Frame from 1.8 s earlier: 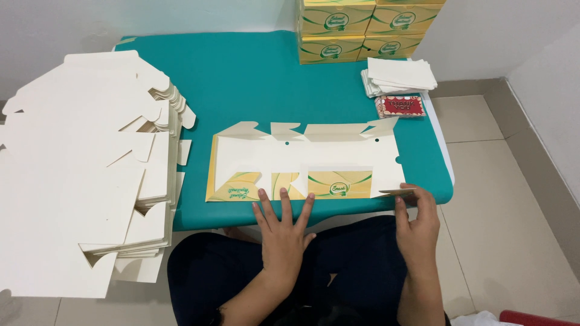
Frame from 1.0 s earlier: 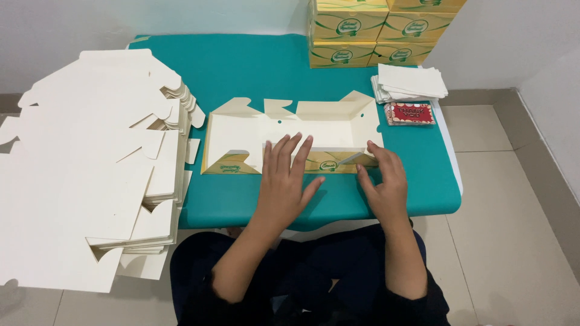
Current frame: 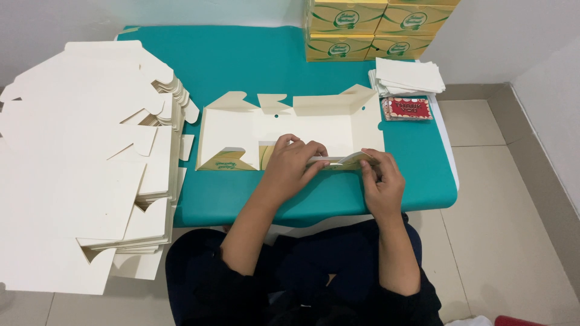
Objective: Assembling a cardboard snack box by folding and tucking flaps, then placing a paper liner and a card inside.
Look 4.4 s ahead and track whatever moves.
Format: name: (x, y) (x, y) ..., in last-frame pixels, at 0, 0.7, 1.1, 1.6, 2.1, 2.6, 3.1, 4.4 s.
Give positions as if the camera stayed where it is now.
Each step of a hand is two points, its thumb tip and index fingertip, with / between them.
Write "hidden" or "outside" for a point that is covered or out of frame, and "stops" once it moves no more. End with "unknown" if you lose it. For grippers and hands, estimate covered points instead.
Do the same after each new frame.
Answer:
yellow cardboard snack box: (295, 129) (286, 130) (283, 129) (282, 129) (281, 131) (281, 132) (297, 119) (308, 116)
left hand: (325, 163)/(324, 154) (324, 163)/(325, 154) (324, 162)/(325, 153) (324, 160)/(323, 153) (314, 168)/(314, 156) (258, 166)/(255, 161) (298, 158)/(296, 155) (293, 159)/(298, 157)
right hand: (365, 159)/(362, 150) (354, 160)/(345, 152) (346, 159)/(337, 152) (340, 163)/(339, 137) (347, 165)/(334, 152) (343, 164)/(334, 146) (343, 163)/(332, 147) (377, 154)/(380, 132)

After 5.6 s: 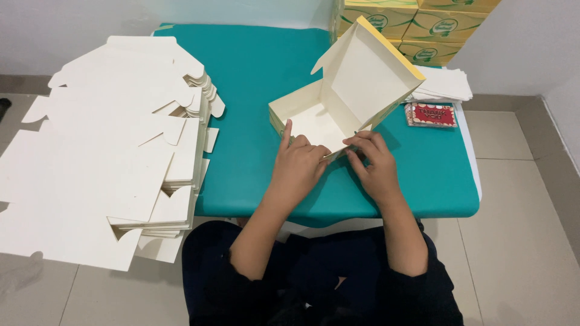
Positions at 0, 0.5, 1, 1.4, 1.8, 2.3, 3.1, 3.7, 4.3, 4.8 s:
yellow cardboard snack box: (343, 98) (348, 102) (351, 103) (347, 103) (347, 104) (347, 103) (347, 102) (341, 117) (316, 135) (318, 133)
white paper liner: (441, 83) (441, 83) (441, 83) (441, 83) (441, 83) (441, 83) (441, 83) (441, 83) (441, 83) (406, 65)
left hand: (324, 160)/(324, 152) (324, 161)/(323, 157) (326, 165)/(326, 160) (326, 164)/(324, 161) (328, 163)/(326, 160) (315, 155)/(309, 155) (327, 159)/(328, 155) (287, 147)/(284, 131) (290, 153)/(273, 122) (288, 150)/(274, 125)
right hand: (347, 149)/(343, 140) (366, 143)/(363, 137) (365, 144)/(362, 138) (356, 149)/(343, 143) (348, 154)/(335, 147) (347, 154)/(336, 147) (347, 154)/(336, 149) (367, 155)/(356, 161) (403, 103)/(406, 94) (417, 66)/(417, 74)

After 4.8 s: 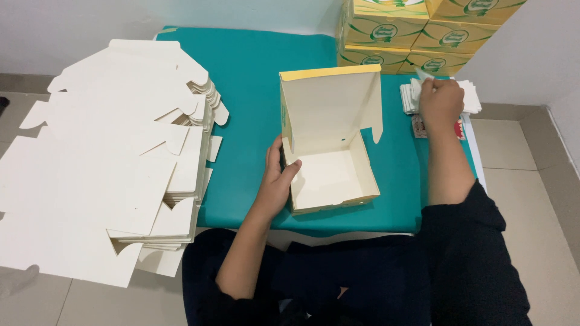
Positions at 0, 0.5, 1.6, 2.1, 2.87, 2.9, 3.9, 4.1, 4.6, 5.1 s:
yellow cardboard snack box: (330, 145) (333, 140) (330, 148) (331, 146) (338, 143) (337, 143) (351, 115) (348, 120) stops
white paper liner: (426, 80) (339, 158) (341, 136) stops
red thank-you card: (456, 128) (456, 128) (444, 127) (450, 125) (321, 185) (320, 187) (339, 143) stops
left hand: (299, 162)/(285, 134) (297, 161)/(288, 134) (302, 160)/(289, 137) (304, 160)/(290, 136) (302, 161)/(291, 133) (302, 160)/(291, 133) (317, 91)/(306, 65) (314, 100)/(310, 70) (313, 113)/(306, 79) (314, 115)/(308, 82)
right hand: (432, 79)/(431, 86) (315, 168)/(315, 161) (444, 143)/(442, 127) (445, 139)/(442, 136) (333, 189)/(334, 189) (333, 191)/(334, 191) (402, 100)/(398, 75) (395, 105)/(393, 82) (393, 114)/(389, 89) (390, 119)/(386, 92)

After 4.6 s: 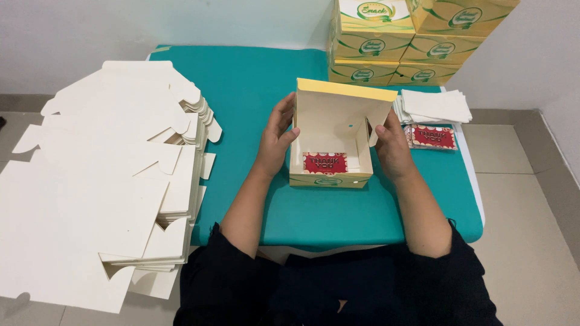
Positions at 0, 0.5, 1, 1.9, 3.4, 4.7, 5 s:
yellow cardboard snack box: (337, 136) (337, 137) (336, 137) (334, 136) (326, 126) (325, 109) (324, 109)
left hand: (301, 128)/(294, 94) (303, 130)/(296, 97) (300, 130)/(296, 98) (300, 132)/(296, 98) (301, 131)/(303, 108) (295, 119)/(294, 118) (293, 119)/(293, 118)
right hand: (380, 127)/(376, 102) (378, 132)/(374, 105) (382, 134)/(375, 108) (374, 145)/(373, 112) (363, 134)/(366, 101) (362, 123)/(365, 120) (362, 123)/(365, 121)

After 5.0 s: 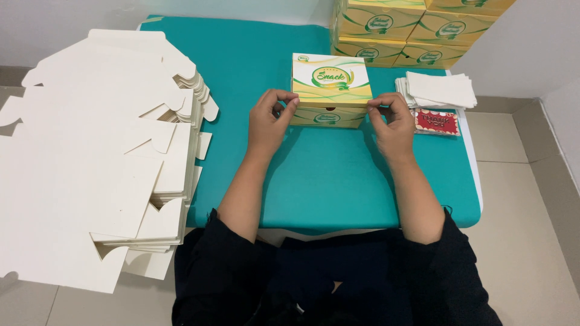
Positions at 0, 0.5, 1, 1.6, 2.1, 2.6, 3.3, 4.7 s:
yellow cardboard snack box: (330, 89) (328, 89) (327, 89) (352, 44) outside outside outside outside
flat cardboard box blank: (82, 157) (82, 157) (82, 157) (82, 157) (82, 157) (82, 157) (82, 157) (81, 143)
left hand: (296, 100)/(295, 99) (294, 101)/(293, 93) (295, 104)/(295, 91) (313, 82)/(303, 68) outside outside (46, 224)/(38, 194) outside/(4, 192)
right hand: (367, 106)/(370, 104) (367, 110)/(368, 107) (362, 112)/(363, 108) (381, 88)/(389, 85) (435, 3)/outside (426, 16)/outside (165, 241)/(135, 210) (104, 220)/(107, 224)

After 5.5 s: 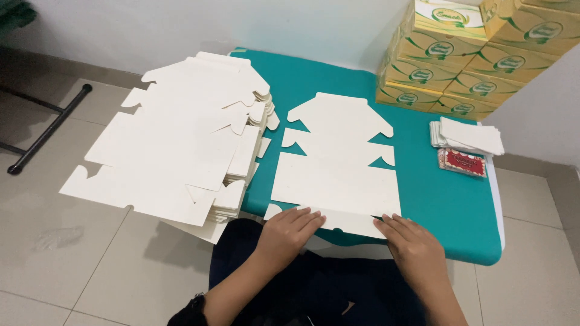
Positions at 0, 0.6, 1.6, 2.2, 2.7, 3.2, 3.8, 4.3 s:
flat cardboard box blank: (337, 165) (358, 163) (357, 161) (358, 163) (358, 162) (358, 161) (365, 171) (370, 177)
left hand: (315, 226)/(322, 216) (328, 231)/(338, 216) (348, 232)/(347, 202) (348, 239)/(344, 203) (334, 243)/(321, 196) (321, 228)/(321, 196) (336, 250)/(325, 204) (365, 244)/(350, 195)
right hand: (386, 239)/(378, 222) (389, 241)/(386, 226) (348, 229)/(355, 201) (347, 229)/(355, 202) (341, 229)/(356, 201) (330, 232)/(337, 197) (358, 239)/(367, 214) (404, 185)/(395, 172)

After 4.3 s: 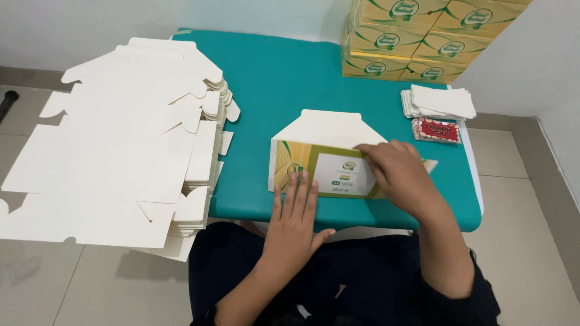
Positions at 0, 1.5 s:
left hand: (337, 230)/(315, 183) (333, 233)/(331, 183)
right hand: (370, 164)/(359, 151) (356, 208)/(348, 191)

